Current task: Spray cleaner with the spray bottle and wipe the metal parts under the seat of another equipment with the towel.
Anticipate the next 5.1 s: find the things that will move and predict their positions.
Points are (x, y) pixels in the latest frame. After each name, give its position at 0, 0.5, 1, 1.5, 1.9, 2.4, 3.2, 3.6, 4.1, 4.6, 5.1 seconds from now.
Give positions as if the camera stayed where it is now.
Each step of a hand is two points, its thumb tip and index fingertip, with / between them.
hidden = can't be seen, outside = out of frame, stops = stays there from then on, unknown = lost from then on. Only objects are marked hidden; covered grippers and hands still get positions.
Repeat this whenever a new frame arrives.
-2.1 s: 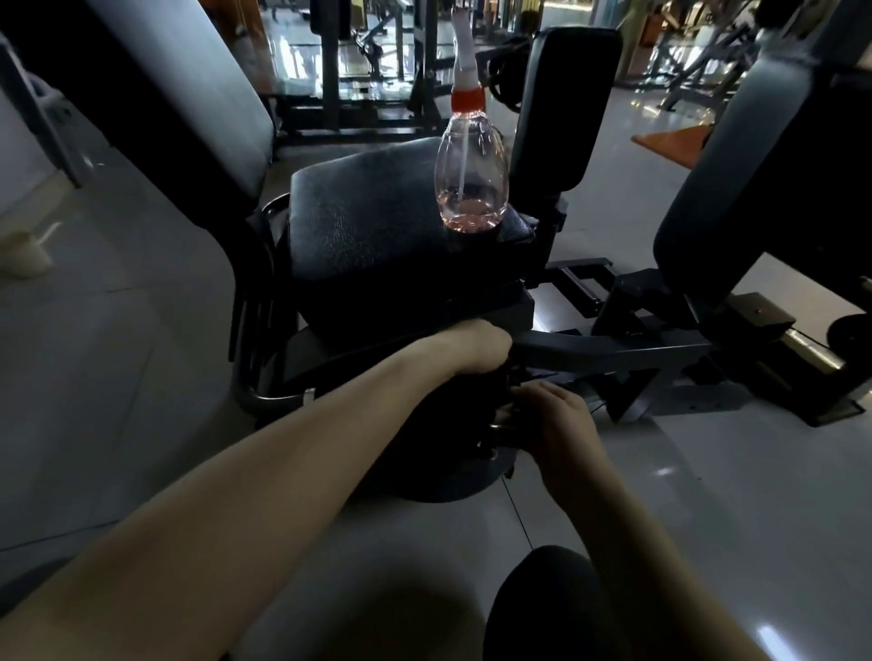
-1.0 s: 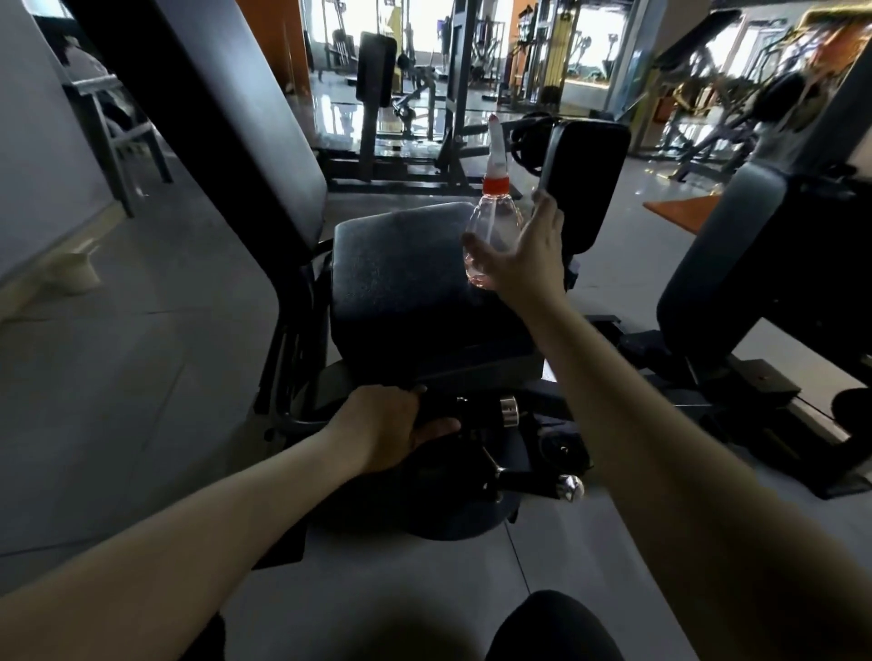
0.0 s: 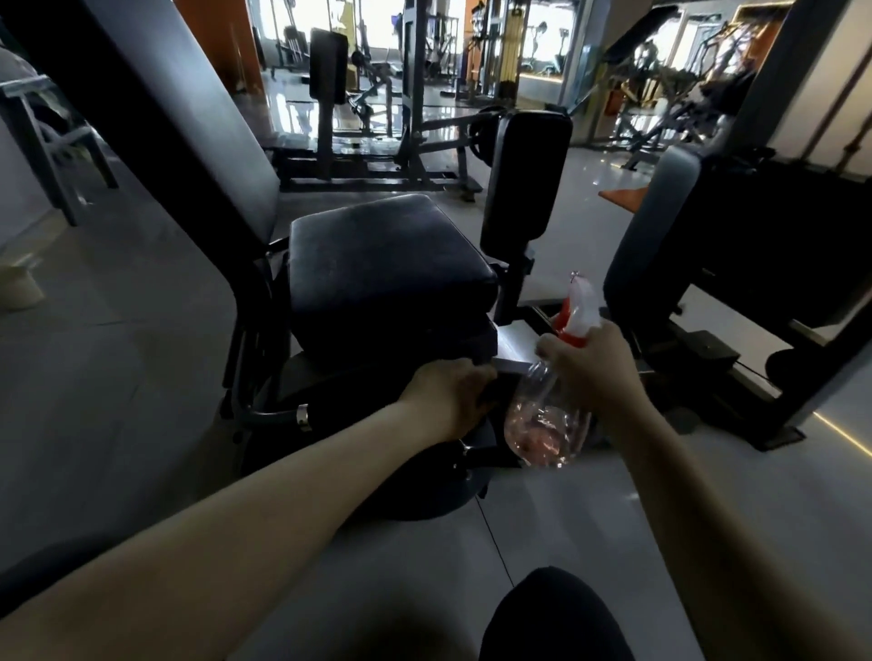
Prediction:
clear spray bottle with red and white nozzle: (550, 402) (520, 606) (512, 621) (470, 604) (455, 573) (562, 526) (630, 486) (563, 465) (553, 518) (565, 557) (582, 591)
dark towel: (493, 395) (486, 389) (485, 394) (476, 396) (469, 366) (439, 342) (458, 358) (453, 358) (454, 357) (561, 387) (512, 456)
left hand: (500, 387)/(493, 375) (474, 398)/(477, 388) (462, 404)/(478, 390) (468, 409)/(476, 368) (477, 361)/(467, 384) (451, 330)/(438, 346) (469, 353)/(441, 372) (465, 351)/(441, 373) (462, 352)/(445, 374) (553, 387)/(533, 383) (527, 423)/(510, 451)
right hand: (538, 345)/(554, 350) (509, 529)/(517, 517) (510, 521)/(515, 529) (467, 517)/(473, 518) (447, 495)/(451, 483) (525, 458)/(523, 423) (556, 438)/(567, 461) (513, 435)/(508, 432) (529, 483)/(526, 470) (575, 532)/(574, 545) (598, 580)/(603, 585)

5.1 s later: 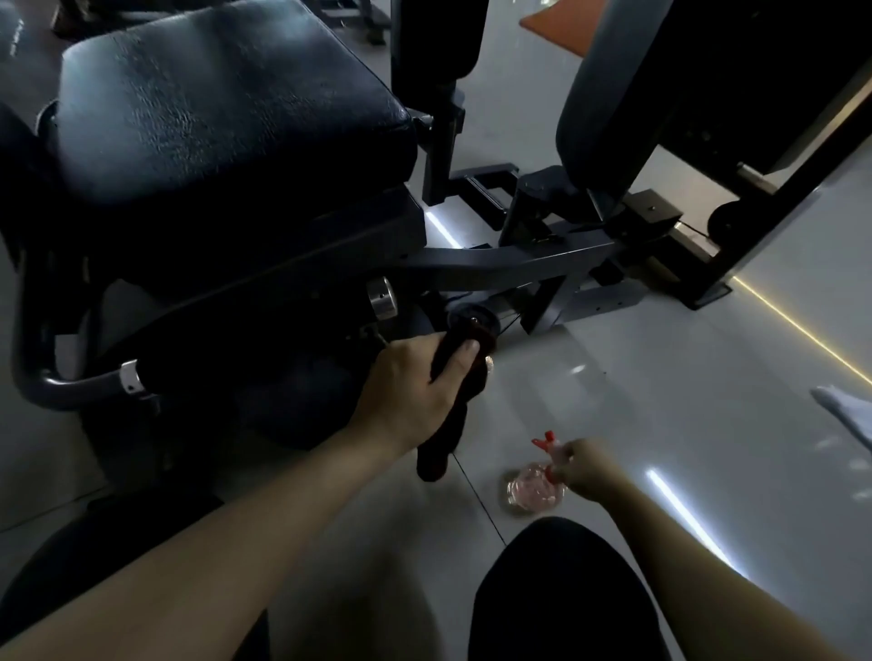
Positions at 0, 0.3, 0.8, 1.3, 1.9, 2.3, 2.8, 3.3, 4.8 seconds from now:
dark towel: (456, 382) (440, 421) (482, 439) (488, 364) (453, 377) (453, 374) (455, 373) (462, 360) (494, 371)
left hand: (472, 337)/(454, 376) (453, 373)/(442, 392) (448, 386)/(461, 377) (437, 342)/(451, 342) (418, 353)/(428, 343) (425, 358)/(441, 347) (438, 341)/(458, 333) (446, 330)/(455, 344) (479, 343)/(465, 341)
right hand: (554, 469)/(558, 473) (530, 392)/(526, 386) (499, 420)/(495, 426) (520, 343)/(522, 335) (452, 343)/(466, 345) (447, 363)/(456, 337) (487, 335)/(470, 340) (455, 372)/(471, 344) (474, 352)/(469, 327)

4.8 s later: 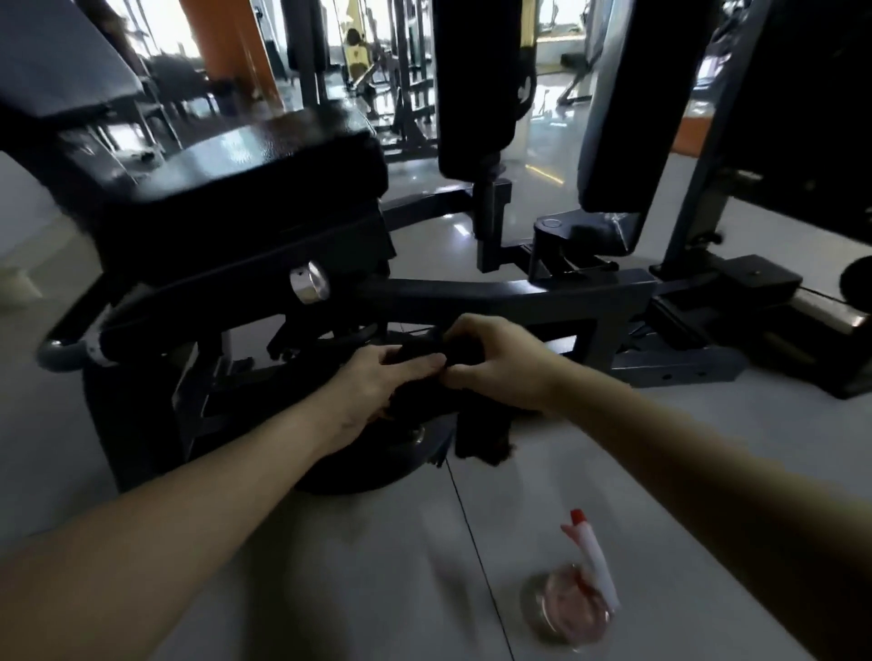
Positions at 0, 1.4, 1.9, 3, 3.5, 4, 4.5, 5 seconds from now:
dark towel: (466, 398) (430, 426) (453, 461) (439, 418) (474, 474) (438, 420) (446, 448) (440, 463)
left hand: (441, 358)/(441, 364) (384, 401)/(399, 395) (377, 417)/(392, 416) (404, 370)/(414, 397) (376, 404)/(383, 420) (383, 405)/(409, 404) (407, 488)/(411, 492) (420, 501)/(416, 493)
right hand: (437, 369)/(441, 346) (408, 366)/(426, 382) (413, 392)/(433, 391) (423, 383)/(430, 397) (411, 409)/(413, 397) (427, 380)/(428, 397) (435, 390)/(416, 407) (454, 417)/(429, 438)

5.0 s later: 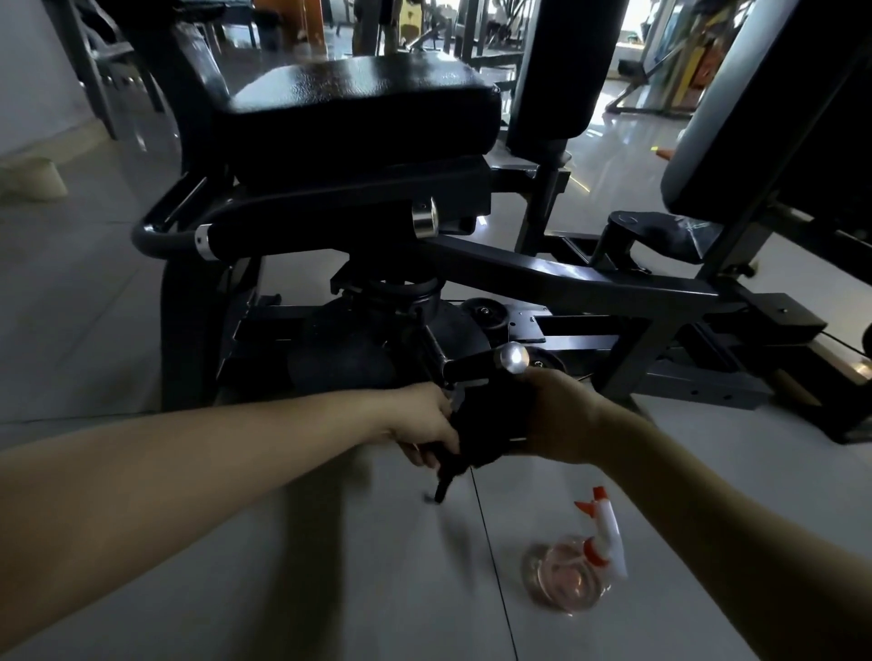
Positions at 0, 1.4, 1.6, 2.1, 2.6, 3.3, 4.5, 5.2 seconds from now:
dark towel: (486, 420) (528, 382) (512, 388) (498, 387) (484, 398) (440, 410) (463, 419) (471, 418)
left hand: (461, 451)/(458, 443) (505, 380)/(505, 339) (499, 383)/(508, 332) (481, 390)/(486, 340) (462, 384)/(466, 352) (429, 369)/(432, 371) (425, 377)/(424, 391) (416, 384)/(421, 388)
right hand: (509, 379)/(478, 395) (529, 360)/(516, 357) (503, 359)/(498, 369) (499, 375)/(486, 376) (493, 400)/(479, 405) (461, 409)/(448, 403) (483, 404)/(470, 399) (505, 396)/(493, 395)

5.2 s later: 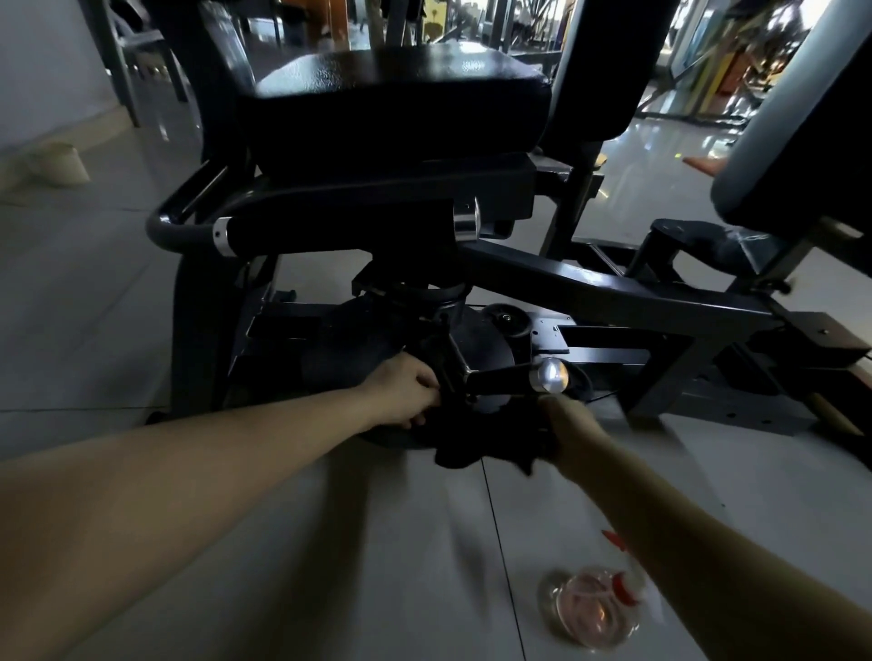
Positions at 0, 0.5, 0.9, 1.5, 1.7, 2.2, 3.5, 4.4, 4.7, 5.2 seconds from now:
dark towel: (493, 433) (522, 413) (502, 424) (504, 399) (507, 405) (527, 410) (536, 418) (513, 367) (560, 410) (546, 385)
left hand: (437, 394)/(441, 399) (427, 399)/(432, 404) (436, 388)/(440, 404) (439, 373)/(436, 383) (442, 376)/(441, 390) (440, 380)/(457, 395) (573, 353)/(516, 352) (583, 365)/(475, 341) (597, 368)/(479, 341) (589, 377)/(478, 351)
right hand: (531, 412)/(518, 410) (509, 352)/(511, 368) (487, 388)/(495, 385) (512, 382)/(517, 381) (496, 390)/(514, 384) (502, 376)/(487, 380) (497, 359)/(489, 381) (495, 355)/(492, 373) (518, 350)/(493, 379) (533, 362)/(516, 391)

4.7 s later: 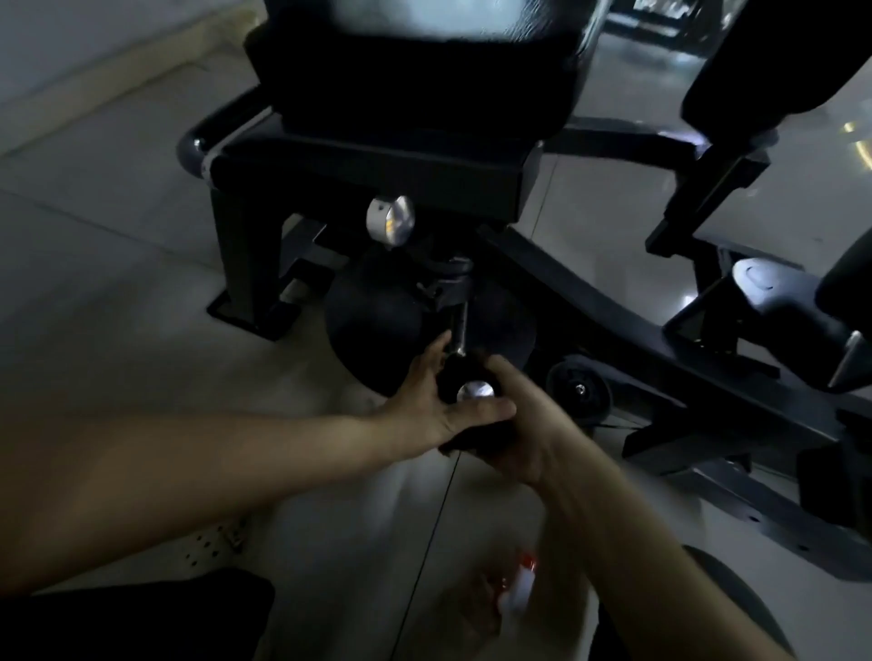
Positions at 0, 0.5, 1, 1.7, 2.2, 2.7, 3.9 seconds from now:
dark towel: (484, 431) (484, 401) (469, 365) (469, 341) (460, 301) (469, 317) (457, 317)
left hand: (519, 412)/(455, 328) (505, 417)/(455, 337) (506, 405)/(487, 370) (509, 408)/(478, 375) (504, 410)/(465, 356) (511, 413)/(476, 374) (507, 413)/(466, 364)
right hand: (471, 356)/(435, 373) (481, 374)/(455, 393) (465, 352)/(457, 355) (456, 348)/(453, 360) (438, 309)/(469, 308) (449, 319)/(454, 328) (431, 331)/(445, 328)

